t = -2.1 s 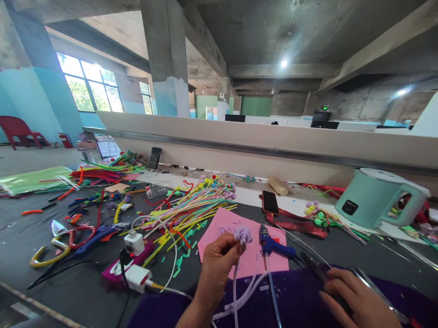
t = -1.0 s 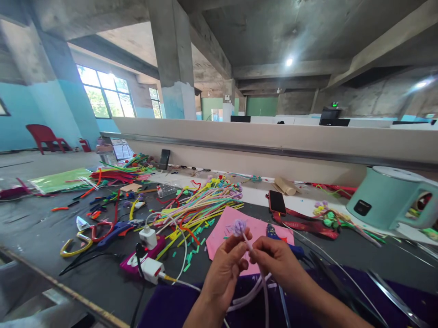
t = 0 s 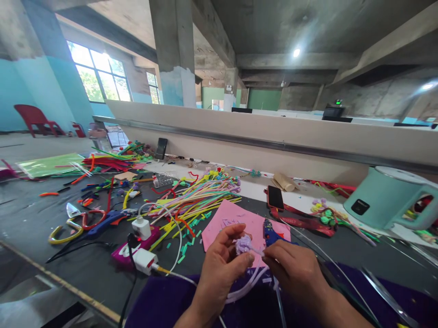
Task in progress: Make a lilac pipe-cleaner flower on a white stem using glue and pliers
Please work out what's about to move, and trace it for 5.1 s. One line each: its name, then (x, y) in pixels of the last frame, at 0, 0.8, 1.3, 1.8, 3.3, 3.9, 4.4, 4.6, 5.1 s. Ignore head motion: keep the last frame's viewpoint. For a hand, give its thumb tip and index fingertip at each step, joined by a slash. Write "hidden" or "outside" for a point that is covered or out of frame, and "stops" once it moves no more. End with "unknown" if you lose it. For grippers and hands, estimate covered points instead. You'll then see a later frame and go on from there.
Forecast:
lilac pipe-cleaner flower: (244, 245) (233, 245) (205, 227) (242, 238) (260, 228) (271, 206) (274, 205) (274, 207) (283, 188)
blue hot glue gun: (272, 236) (272, 236) (272, 236) (272, 236) (272, 236) (277, 229) (278, 227) (292, 230) (303, 256)
left hand: (254, 254)/(244, 228) (246, 248)/(245, 250) (225, 234)/(224, 236) (257, 245)/(255, 245) (254, 244)/(256, 236) (300, 256)/(302, 256) (302, 247)/(302, 247) (318, 260)/(323, 255) (298, 229)/(297, 223)
right hand: (267, 259)/(265, 262) (264, 268)/(264, 275) (301, 286)/(306, 302) (272, 265)/(272, 269) (294, 237)/(292, 239) (292, 216)/(290, 218) (295, 216)/(293, 219) stops

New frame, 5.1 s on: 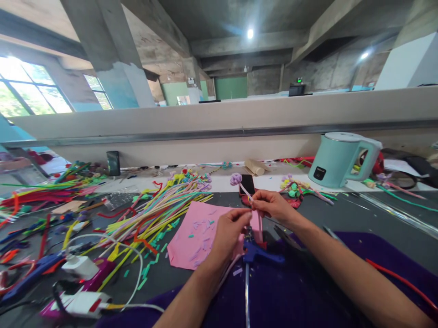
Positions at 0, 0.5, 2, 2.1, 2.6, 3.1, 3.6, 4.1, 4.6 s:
lilac pipe-cleaner flower: (236, 180) (232, 193) (217, 199) (217, 199) (215, 200) (217, 196) (221, 198) (225, 201) (223, 202)
left hand: (253, 218)/(254, 212) (234, 207)/(233, 202) (224, 206)/(227, 203) (223, 206)/(227, 204) (221, 208)/(223, 206) (225, 208)/(230, 202) (229, 210)/(231, 209) (228, 210)/(232, 209) (226, 211)/(229, 212)
right hand: (252, 203)/(253, 207) (238, 219)/(243, 224) (234, 230)/(239, 235) (233, 231)/(238, 235) (233, 231)/(238, 237) (236, 226)/(241, 234) (233, 228)/(238, 234) (233, 227)/(236, 237) (231, 228)/(238, 239)

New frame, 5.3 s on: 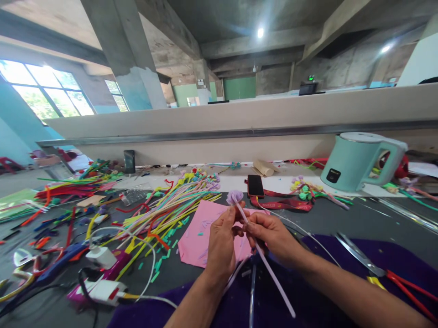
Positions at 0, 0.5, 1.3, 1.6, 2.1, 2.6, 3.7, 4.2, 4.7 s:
lilac pipe-cleaner flower: (235, 198) (234, 205) (233, 208) (240, 212) (233, 209) (239, 201) (230, 209) stops
left hand: (237, 210)/(245, 206) (239, 215)/(242, 213) (237, 216)/(241, 218) (243, 221)/(247, 223) (238, 217)/(240, 218) (245, 219)/(251, 213) (233, 216)/(237, 217) (235, 218)/(239, 215) (243, 223)/(246, 223)
right hand: (246, 224)/(250, 235) (244, 230)/(247, 239) (244, 229)/(244, 234) (253, 219)/(254, 220) (244, 232)/(246, 236) (245, 227)/(252, 234) (244, 237)/(248, 242) (242, 235)/(247, 242) (243, 233)/(249, 239)

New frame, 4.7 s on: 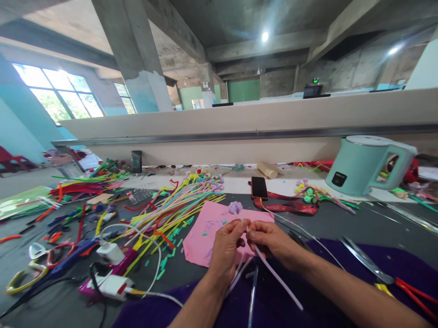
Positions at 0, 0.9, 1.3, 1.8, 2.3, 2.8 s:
lilac pipe-cleaner flower: (235, 209) (218, 207) (234, 203) (250, 207) (241, 205) (250, 218)
left hand: (247, 223)/(250, 224) (233, 216)/(234, 218) (257, 232)/(257, 223) (287, 274)/(290, 271) (290, 286)/(297, 284) (292, 292)/(300, 290)
right hand: (247, 234)/(253, 240) (256, 232)/(251, 228) (259, 211)/(259, 213) (271, 212)/(269, 215) (260, 207)/(258, 209) (267, 210)/(267, 211)

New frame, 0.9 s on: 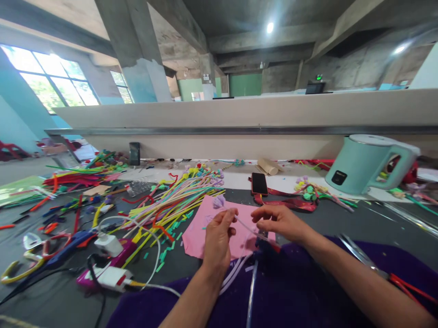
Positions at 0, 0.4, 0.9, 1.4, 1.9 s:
lilac pipe-cleaner flower: (220, 202) (236, 199) (251, 203) (242, 201) (250, 213)
left hand: (235, 212)/(235, 213) (259, 228)/(258, 220) (288, 270)/(291, 267) (291, 282)/(298, 280) (292, 287)/(301, 286)
right hand: (257, 228)/(253, 224) (261, 207)/(261, 210) (272, 209)/(270, 211) (260, 204)/(259, 205) (268, 206)/(267, 207)

